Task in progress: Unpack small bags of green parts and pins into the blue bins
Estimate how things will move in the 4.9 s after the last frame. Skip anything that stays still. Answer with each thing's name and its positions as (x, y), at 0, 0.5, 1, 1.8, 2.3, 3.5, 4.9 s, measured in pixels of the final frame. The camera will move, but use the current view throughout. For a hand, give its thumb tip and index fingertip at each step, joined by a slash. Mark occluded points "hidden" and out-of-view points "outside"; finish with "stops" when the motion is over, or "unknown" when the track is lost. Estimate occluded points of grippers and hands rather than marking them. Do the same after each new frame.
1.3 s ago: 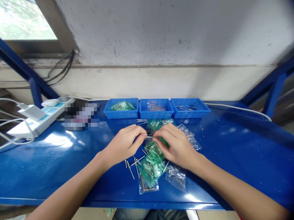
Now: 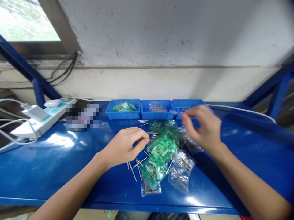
silver rivet pin: (147, 153) (147, 149) (151, 138) (153, 138) (155, 138) hidden hidden
silver rivet pin: hidden hidden hidden hidden hidden (147, 143) (154, 137)
left hand: (146, 141)/(148, 144) (142, 144)/(142, 148) (146, 136)/(145, 140) (148, 138)/(148, 137) (149, 138)/(150, 138) (142, 140)/(144, 144) (148, 138)/(148, 142)
right hand: (182, 117)/(182, 117) (166, 130)/(165, 123) (159, 141)/(156, 139) (158, 141)/(157, 140) (159, 142)/(156, 140) (167, 130)/(166, 123) (159, 142)/(157, 138)

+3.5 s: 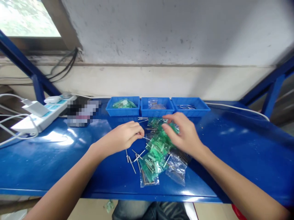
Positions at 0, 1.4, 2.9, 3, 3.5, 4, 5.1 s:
silver rivet pin: (146, 138) (152, 132) hidden hidden hidden hidden hidden
left hand: (141, 135)/(143, 139) (147, 132)/(147, 137) (143, 129)/(144, 131) (146, 133)/(146, 135) (147, 133)/(149, 132) (148, 133)/(150, 133) (148, 133)/(148, 136)
right hand: (166, 125)/(164, 119) (157, 137)/(156, 133) (155, 136)/(153, 133) (157, 135)/(155, 133) (160, 130)/(159, 132) (158, 135)/(155, 133) (157, 137)/(156, 134)

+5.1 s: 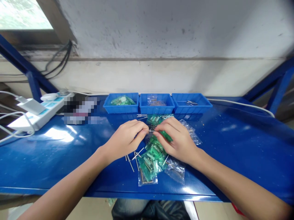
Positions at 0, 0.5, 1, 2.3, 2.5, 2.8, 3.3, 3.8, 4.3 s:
silver rivet pin: (138, 153) (138, 153) (138, 153) (141, 149) (141, 147) (149, 134) (150, 141) (152, 128) (151, 132)
left hand: (146, 130)/(147, 134) (146, 129)/(147, 131) (146, 129)/(148, 131) (142, 150)/(139, 150) (140, 143)/(139, 148) (148, 134)/(148, 135) (150, 139)/(147, 135) (147, 127)/(147, 127) (147, 124)/(143, 135)
right hand: (156, 134)/(155, 132) (156, 135)/(156, 131) (157, 134)/(157, 130) (171, 117)/(172, 109) (160, 127)/(158, 120) (154, 140)/(152, 134) (154, 143)/(152, 143) (159, 130)/(157, 131) (156, 137)/(153, 133)

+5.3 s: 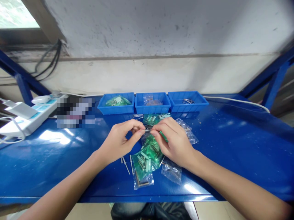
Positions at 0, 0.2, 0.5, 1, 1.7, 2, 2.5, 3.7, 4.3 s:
silver rivet pin: (148, 130) (147, 131) (166, 109) hidden hidden hidden hidden hidden hidden
silver rivet pin: hidden hidden hidden (119, 139) (151, 127) (149, 129) (150, 129) hidden hidden
small green plastic bag of parts: (153, 146) (153, 146) (153, 146) (153, 146) (153, 146) (153, 146) (153, 146) (156, 131) (162, 129)
left hand: (142, 131)/(143, 130) (141, 129)/(140, 135) (132, 139)/(129, 140) (117, 141)/(116, 142) (147, 128)/(147, 126) (144, 126)/(143, 134) (144, 126)/(144, 134) (145, 127)/(141, 127) (145, 125)/(150, 128)
right hand: (153, 133)/(152, 133) (151, 137)/(150, 133) (172, 114)/(171, 113) (159, 124)/(158, 114) (156, 128)/(154, 128) (154, 132)/(152, 128) (153, 133)/(152, 127) (166, 116)/(165, 111) (164, 125)/(162, 122)

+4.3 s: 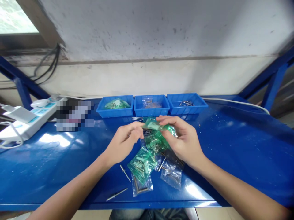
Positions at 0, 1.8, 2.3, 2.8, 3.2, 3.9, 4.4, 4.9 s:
silver rivet pin: (117, 194) hidden hidden hidden (156, 126) (156, 128) (153, 131) (189, 99)
small green plastic bag of parts: (161, 133) (155, 142) stops
left hand: (144, 129)/(149, 132) outside (144, 215)/(147, 215) (139, 180)/(141, 181) (155, 122)/(153, 126) (149, 129)/(150, 132) (149, 130)/(149, 134) (121, 139)/(125, 137)
right hand: (163, 129)/(161, 126) (160, 131)/(156, 125) (157, 133)/(154, 129) (155, 143)/(149, 136) (161, 132)/(158, 129) (158, 132)/(155, 130) (157, 132)/(157, 133) (193, 102)/(199, 92)

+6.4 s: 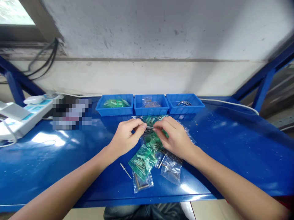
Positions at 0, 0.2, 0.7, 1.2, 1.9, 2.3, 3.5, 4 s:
silver rivet pin: hidden hidden hidden (143, 129) (150, 130) (150, 129) hidden hidden
left hand: (145, 125)/(144, 132) (147, 128)/(148, 125) (146, 127)/(147, 133) (142, 129)/(142, 130) (143, 129)/(145, 134) (145, 129)/(146, 130) (145, 128)/(145, 132) (143, 127)/(143, 131)
right hand: (156, 130)/(153, 128) (156, 129)/(154, 129) (160, 126)/(158, 126) (167, 117)/(167, 110) (155, 131)/(152, 130) (154, 132)/(153, 129) stops

